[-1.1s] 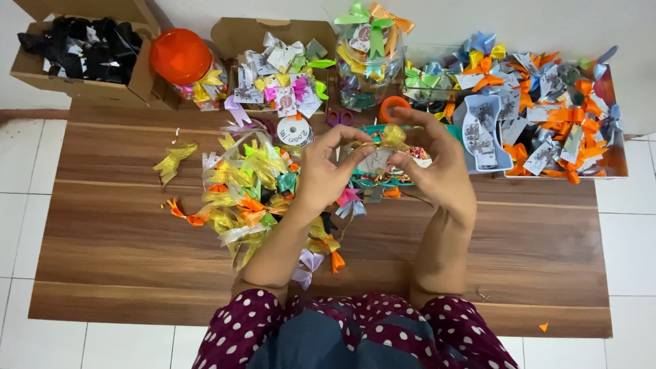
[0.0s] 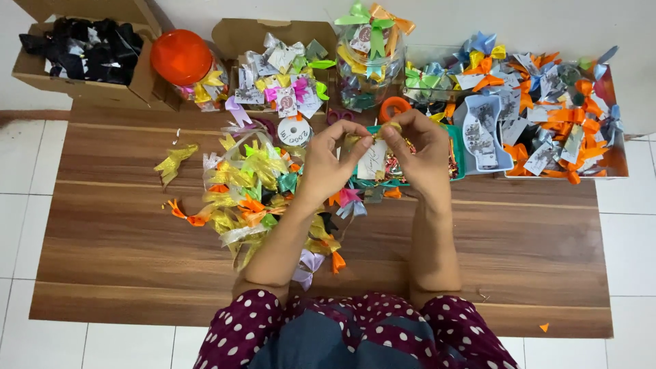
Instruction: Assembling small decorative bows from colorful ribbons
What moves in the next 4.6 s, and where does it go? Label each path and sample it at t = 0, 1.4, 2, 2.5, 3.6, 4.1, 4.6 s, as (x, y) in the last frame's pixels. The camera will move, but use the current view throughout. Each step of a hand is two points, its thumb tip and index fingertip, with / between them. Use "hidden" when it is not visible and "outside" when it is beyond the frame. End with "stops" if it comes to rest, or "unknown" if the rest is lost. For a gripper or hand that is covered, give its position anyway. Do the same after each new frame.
gold ribbon bow with white tag: (376, 148) (282, 73) (277, 59) stops
sheer gold ribbon strip: hidden hidden hidden (325, 137) (371, 137) (361, 154) (372, 114)
left hand: (370, 138)/(368, 135) (225, 104)/(218, 92) (256, 102)/(252, 87) (291, 103)/(290, 87) (344, 151)/(356, 120) (348, 146)/(364, 144) (321, 127)/(332, 118)
right hand: (382, 126)/(383, 126) (297, 82)/(301, 74) (308, 145)/(317, 147) (324, 137)/(326, 132) (378, 145)/(406, 107) (370, 126)/(357, 125) (425, 90)/(416, 97)

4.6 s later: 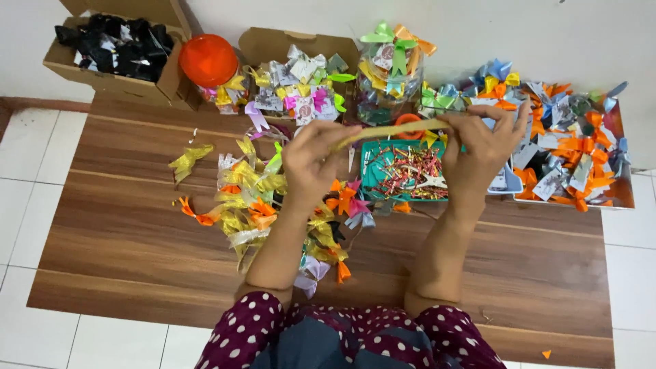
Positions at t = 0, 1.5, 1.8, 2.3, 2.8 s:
sheer gold ribbon strip: (395, 129) (375, 86) (401, 109) (445, 144) (400, 150)
left hand: (344, 138)/(358, 130) (369, 109)/(373, 108) (397, 129)/(398, 129) (406, 162)/(404, 167) (374, 157)/(389, 157)
right hand: (446, 111)/(436, 117) (422, 96)/(406, 103) (416, 96)/(394, 112) (521, 105)/(518, 115) (395, 160)/(385, 137)

